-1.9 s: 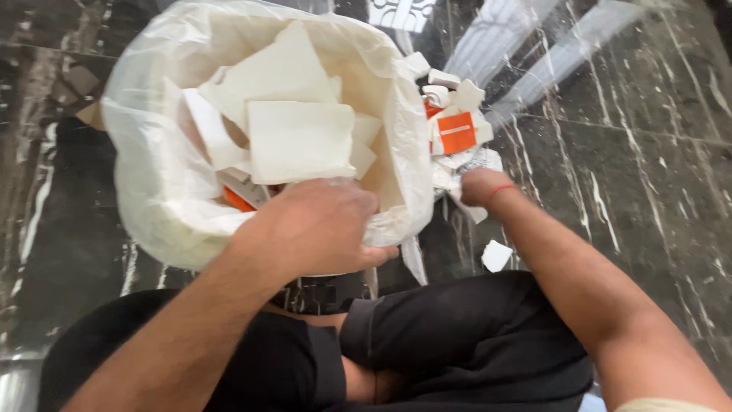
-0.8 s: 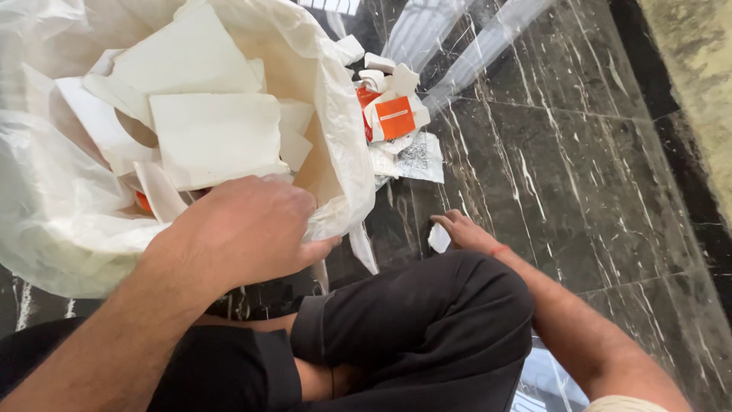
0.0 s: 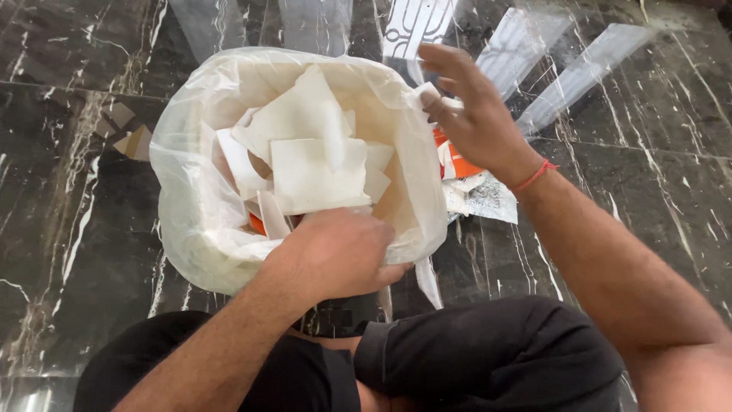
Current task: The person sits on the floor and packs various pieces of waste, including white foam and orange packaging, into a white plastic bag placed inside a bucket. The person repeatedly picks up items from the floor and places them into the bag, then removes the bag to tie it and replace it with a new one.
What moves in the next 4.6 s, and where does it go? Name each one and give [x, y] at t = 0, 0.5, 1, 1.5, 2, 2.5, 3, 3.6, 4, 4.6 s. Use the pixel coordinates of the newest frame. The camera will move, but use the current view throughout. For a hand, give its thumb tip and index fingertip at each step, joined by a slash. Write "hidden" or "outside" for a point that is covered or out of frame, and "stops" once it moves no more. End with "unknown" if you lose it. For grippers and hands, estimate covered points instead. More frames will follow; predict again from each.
small white foam piece: [334, 137] [284, 173] [284, 173] [284, 173] hidden hidden hidden hidden hidden hidden
white QR code pouch: [492, 199] [482, 194] [492, 175] [302, 123] [319, 167] stops
orange and white paper packaging: [460, 164] [460, 164] [460, 164] [460, 164] [460, 164] [460, 149] [452, 149] [468, 13] [265, 171] [265, 171]
thick white foam chunk: hidden hidden hidden hidden hidden hidden hidden [444, 180] [444, 180] [426, 179]
left hand: [400, 272]/[367, 257] [396, 269]/[365, 253] [395, 267]/[363, 253] [366, 261]/[330, 235] [300, 210]/[295, 216] [386, 241]/[367, 201] [402, 276]/[366, 253] [401, 273]/[373, 254] [388, 279]/[359, 260] [364, 270]/[348, 253]
right hand: [423, 112]/[426, 64] [480, 218]/[474, 181] [523, 173]/[504, 167] [373, 156]/[336, 143] [405, 129]/[379, 119] [439, 166]/[460, 146] [467, 161]/[471, 168] [491, 64]/[454, 35] [443, 99]/[409, 73] [414, 194]/[435, 161]

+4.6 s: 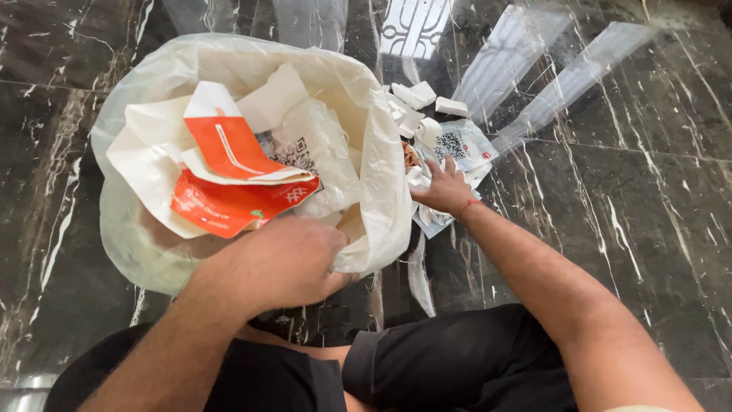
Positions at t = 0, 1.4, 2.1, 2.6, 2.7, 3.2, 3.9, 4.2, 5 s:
orange and white paper packaging: [229, 169] [251, 174] [247, 168] stops
thick white foam chunk: [419, 180] [289, 139] [289, 139] [289, 139] [289, 139] [289, 139] [289, 139] [289, 139] hidden
square white foam piece: hidden [438, 207] [429, 200] [443, 192] [456, 178] [306, 168] [306, 168] [306, 168] hidden
white QR code pouch: [432, 219] [432, 219] [432, 219] [432, 219] [432, 219] [432, 219] [432, 189] [437, 181] [270, 131]
left hand: [345, 281]/[328, 261] [261, 225]/[253, 212] [367, 235]/[344, 187] [383, 258]/[360, 207] [392, 279]/[364, 225] [391, 272]/[346, 260] [392, 273]/[345, 259] [391, 272]/[345, 258] [398, 260]/[364, 242]
right hand: [406, 195]/[429, 161] [445, 120]/[446, 107] [422, 228]/[440, 193] [451, 206]/[458, 201] [460, 191]/[470, 184] [384, 178]/[390, 105] [431, 211]/[438, 194] [450, 193]/[457, 187] [322, 161]/[293, 134]

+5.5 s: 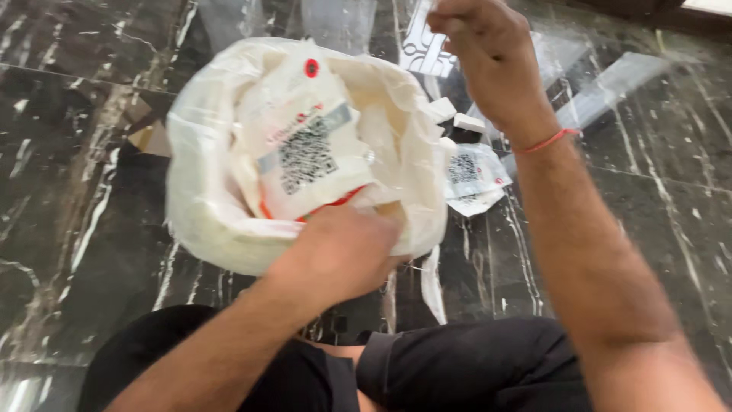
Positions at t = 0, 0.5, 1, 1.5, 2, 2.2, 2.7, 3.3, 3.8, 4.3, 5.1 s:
white QR code pouch: [470, 175] [473, 172] [474, 181] [477, 186] [541, 40] [432, 20] [342, 161] [318, 128] stops
white QR code pouch: hidden hidden hidden hidden [482, 210] [482, 210] [466, 201] [460, 197] [482, 169] [310, 120] [303, 137]
left hand: [401, 259]/[378, 238] [390, 261]/[356, 245] [395, 258]/[361, 242] [395, 257]/[361, 243] [398, 259]/[366, 240] [404, 269]/[369, 247] [350, 203]/[351, 192] [345, 176]/[342, 164] [322, 120]/[318, 101] [240, 84]/[234, 47] [282, 147]/[279, 131]
right hand: [448, 46]/[440, 32] [439, 192]/[473, 171] [449, 198]/[467, 192] [463, 201]/[463, 202] [574, 74]/[573, 74] [478, 109]/[454, 80] [402, 198]/[380, 193] [449, 222]/[457, 203] [528, 150]/[524, 147] [377, 183]/[349, 136] [409, 220]/[413, 211]

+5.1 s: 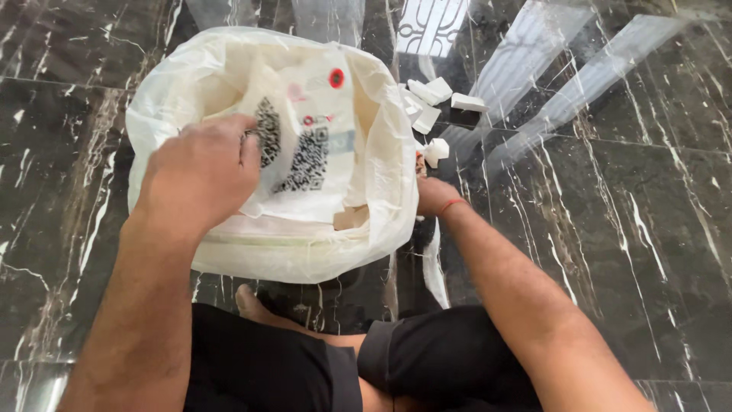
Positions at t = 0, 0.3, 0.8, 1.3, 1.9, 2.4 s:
white QR code pouch: [265, 128] [253, 137] [240, 144] [244, 139] stops
long white foam block: hidden [433, 78] [373, 61] [355, 122] stops
small orange wrapper: [421, 166] hidden hidden hidden [415, 157] [438, 131]
left hand: [249, 140]/[249, 124] [275, 123]/[260, 81] [295, 192]/[276, 168] [294, 192]/[268, 179] [299, 195]/[271, 184] [288, 159]/[253, 147]
right hand: [407, 205]/[411, 196] [425, 107]/[447, 79] [351, 95]/[386, 33] [434, 89]/[442, 67] [407, 163]/[417, 163] [456, 130]/[462, 136]

